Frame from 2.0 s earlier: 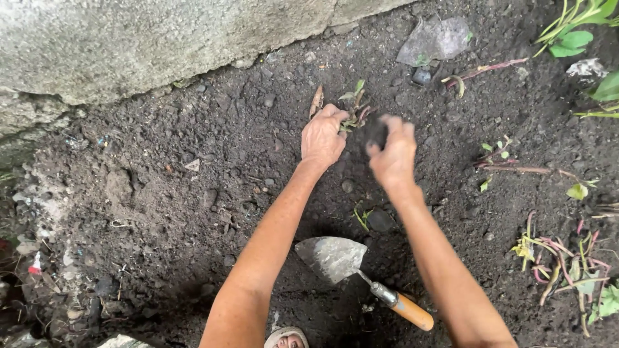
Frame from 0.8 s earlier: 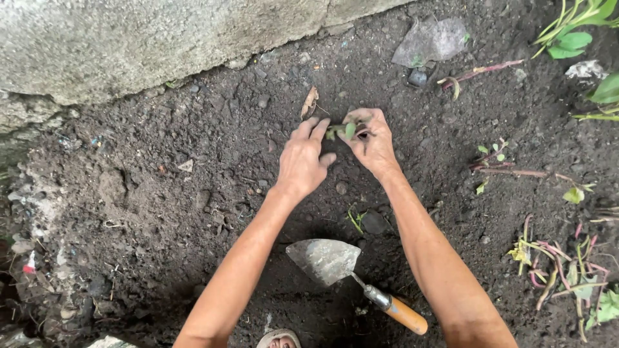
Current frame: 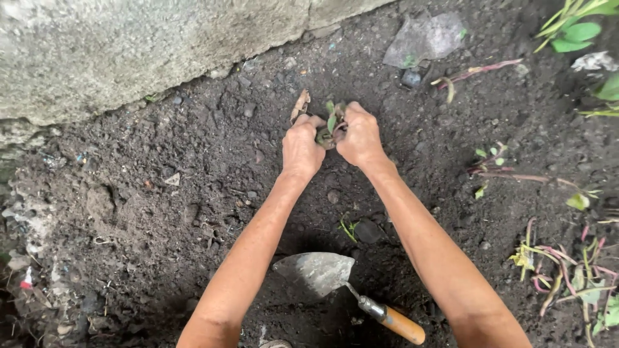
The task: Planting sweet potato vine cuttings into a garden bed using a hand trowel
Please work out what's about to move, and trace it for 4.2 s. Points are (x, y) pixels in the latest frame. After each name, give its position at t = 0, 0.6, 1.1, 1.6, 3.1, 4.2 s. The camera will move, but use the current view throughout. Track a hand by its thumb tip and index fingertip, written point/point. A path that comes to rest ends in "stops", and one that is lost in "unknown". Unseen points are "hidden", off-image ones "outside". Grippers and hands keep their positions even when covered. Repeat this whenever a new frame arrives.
small leafy vine cutting: (332, 126) (337, 136) (334, 130) (343, 137) stops
tangled pile of vine cuttings: (565, 274) (565, 274) (565, 274) (565, 274) (565, 274) (525, 325)
left hand: (330, 145)/(326, 126) (327, 156)/(331, 121) (324, 151)/(330, 119) (329, 155)/(328, 122) (422, 256)/(417, 245) outside/(542, 336)
right hand: (339, 132)/(341, 122) (340, 142)/(344, 136) (344, 140)/(342, 121) (371, 258)/(371, 246) (590, 325)/(613, 306) outside/(548, 325)

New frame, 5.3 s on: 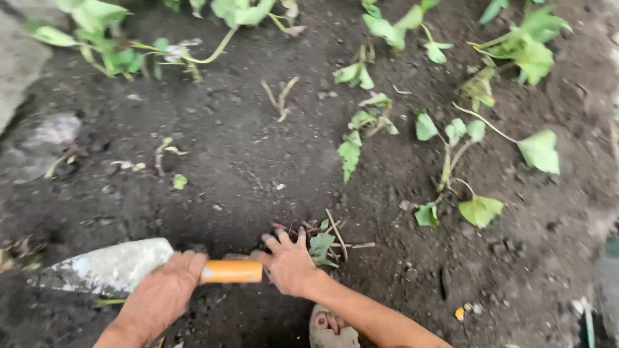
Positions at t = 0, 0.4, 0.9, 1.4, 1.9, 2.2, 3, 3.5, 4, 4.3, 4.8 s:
hand trowel with orange handle: (155, 270) (316, 215) (420, 227) stops
tangled pile of vine cuttings: (321, 244) (339, 265) (319, 277) (331, 273) (336, 293) stops
small bunch of green and pink stems: hidden hidden hidden (340, 236) (390, 215) (376, 208) (332, 190) (354, 207) (357, 210) (330, 194) (304, 177)
left hand: (189, 282)/(202, 270) (336, 235)/(339, 231) (352, 213)/(363, 204) (330, 256)/(330, 243) (332, 236)/(341, 225) (361, 243)/(361, 233) (331, 220)/(336, 215) (358, 237)/(361, 230) (362, 235)/(360, 226) (346, 217)/(345, 211) (319, 201)/(322, 196)
right hand: (267, 270)/(255, 256) (297, 313)/(284, 291) (344, 267)/(340, 253) (354, 254)/(357, 246) (391, 235)/(384, 230) (366, 229)/(363, 225) (407, 250)/(406, 245) (380, 236)/(381, 228) (360, 236)/(366, 235) (355, 230)/(352, 219) (351, 241)/(351, 234)

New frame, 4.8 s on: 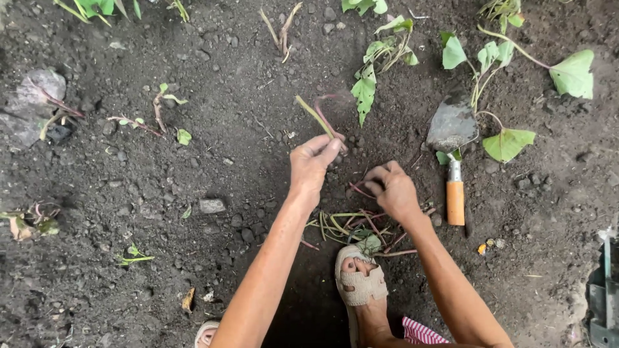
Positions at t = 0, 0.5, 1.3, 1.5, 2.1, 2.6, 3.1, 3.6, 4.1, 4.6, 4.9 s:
tangled pile of vine cuttings: (358, 230) (358, 230) (358, 230) (358, 230) (358, 230) (365, 231) (393, 224) (394, 209) (427, 151) stops
small bunch of green and pink stems: (320, 118) (333, 124) (363, 147) (361, 147) (341, 142) (289, 96) (289, 98) (320, 108) (325, 112) stops
straight brown stem cutting: (397, 253) (397, 253) (397, 253) (397, 253) (397, 253) (397, 253) (397, 253) (397, 253) (397, 253) (411, 235) (458, 149)
left hand: (338, 143)/(341, 138) (348, 147)/(352, 143) (366, 169)/(366, 164) (369, 169)/(368, 162) (353, 160)/(355, 156) (311, 117)/(317, 113) (310, 119)/(315, 114) (336, 131)/(341, 128) stops
right hand: (370, 187)/(369, 179) (384, 204)/(383, 194) (365, 170)/(374, 166) (365, 171)/(373, 167) (360, 175)/(361, 168) (311, 251)/(301, 232) (428, 181)/(438, 164) (374, 234)/(368, 212) (440, 208)/(443, 187) (410, 241)/(409, 239) (431, 176)/(438, 168)

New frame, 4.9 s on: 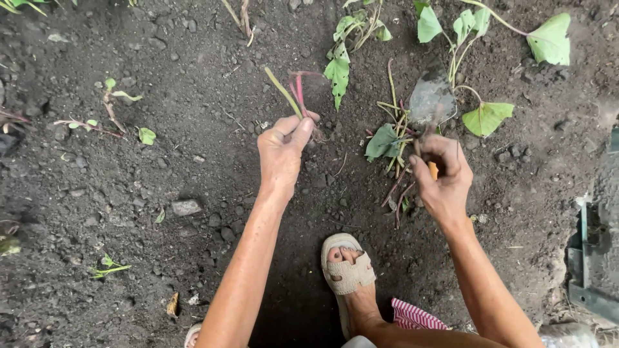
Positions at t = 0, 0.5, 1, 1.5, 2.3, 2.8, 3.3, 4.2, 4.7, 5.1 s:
small bunch of green and pink stems: (292, 95) (303, 101) (328, 115) (364, 136) (364, 124) (349, 125) (331, 109) (331, 110) (337, 112) (353, 119)
straight brown stem cutting: (430, 130) (366, 130) stops
left hand: (309, 121)/(315, 117) (320, 126)/(323, 122) (336, 143)/(340, 140) (364, 169)/(366, 163) (368, 157)/(366, 153) (358, 150)/(360, 147) (345, 139)/(346, 135) (340, 136)/(339, 129) (343, 139)/(339, 129) (352, 147)/(351, 135)
right hand: (410, 158)/(417, 149) (406, 185)/(409, 185) (408, 170)/(406, 173) (412, 153)/(412, 156) (389, 136)/(399, 133) (383, 135)/(389, 125) (437, 131)/(410, 119) (353, 137)/(351, 127) (349, 141)/(349, 136) (358, 149)/(362, 138)

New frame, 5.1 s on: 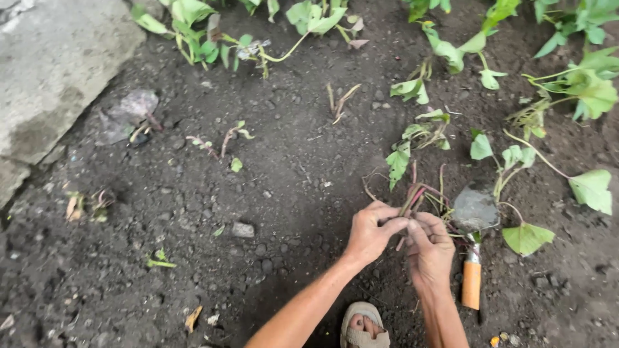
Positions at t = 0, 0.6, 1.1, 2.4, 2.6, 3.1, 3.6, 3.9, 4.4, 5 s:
hand trowel with orange handle: (474, 242) (474, 242) (474, 242) (466, 233) (464, 231) (364, 218) (317, 194) (351, 169) (322, 155) (295, 167)
small bunch of green and pink stems: (412, 200) (371, 160) (346, 139) (349, 129) (286, 96) (282, 132) (275, 142) (243, 146) (238, 146) (243, 149)
left hand: (407, 221)/(407, 212) (385, 189)/(391, 192) (362, 168)/(365, 170) (365, 163)/(369, 161) (313, 131)/(318, 127) (306, 161)/(309, 154) (299, 168)/(305, 164) (268, 167)/(274, 162) (262, 166)/(266, 163) (264, 169)/(267, 165)
right hand: (410, 225)/(415, 217) (400, 226)/(401, 222) (393, 232)/(396, 222) unknown

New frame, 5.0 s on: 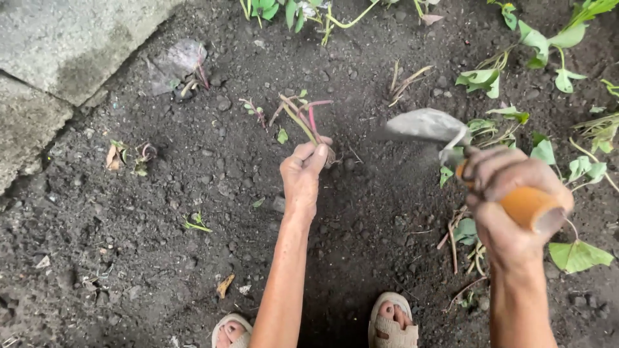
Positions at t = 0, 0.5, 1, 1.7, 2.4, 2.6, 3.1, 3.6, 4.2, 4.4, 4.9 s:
hand trowel with orange handle: (464, 159) (411, 208) (417, 156) (436, 225) (431, 218) (450, 200) (425, 212) (415, 179) (411, 173) (427, 211) (434, 202)
small bunch of green and pink stems: (306, 121) (311, 119) (324, 120) (324, 118) (338, 119) (335, 122) (339, 125) (341, 138) (343, 137) (349, 136) (353, 132)
left hand: (326, 146)/(328, 141) (332, 145)/(336, 141) (342, 147)/(348, 148) (344, 149)/(352, 149) (354, 150)/(358, 148) (352, 152)/(356, 149) (353, 159)/(357, 156) (354, 166)/(358, 162) (354, 165)/(358, 160) (357, 166)/(362, 160) (361, 163)/(367, 160)
right hand: (462, 195)/(483, 194) (413, 246)/(423, 250) (419, 173)/(430, 171) (454, 226)/(465, 234) (439, 239)/(450, 251) (464, 218)/(475, 227) (427, 234)/(434, 246) (411, 184)/(419, 196) (408, 181)/(415, 192) (422, 225)/(433, 241) (448, 220)/(454, 233)

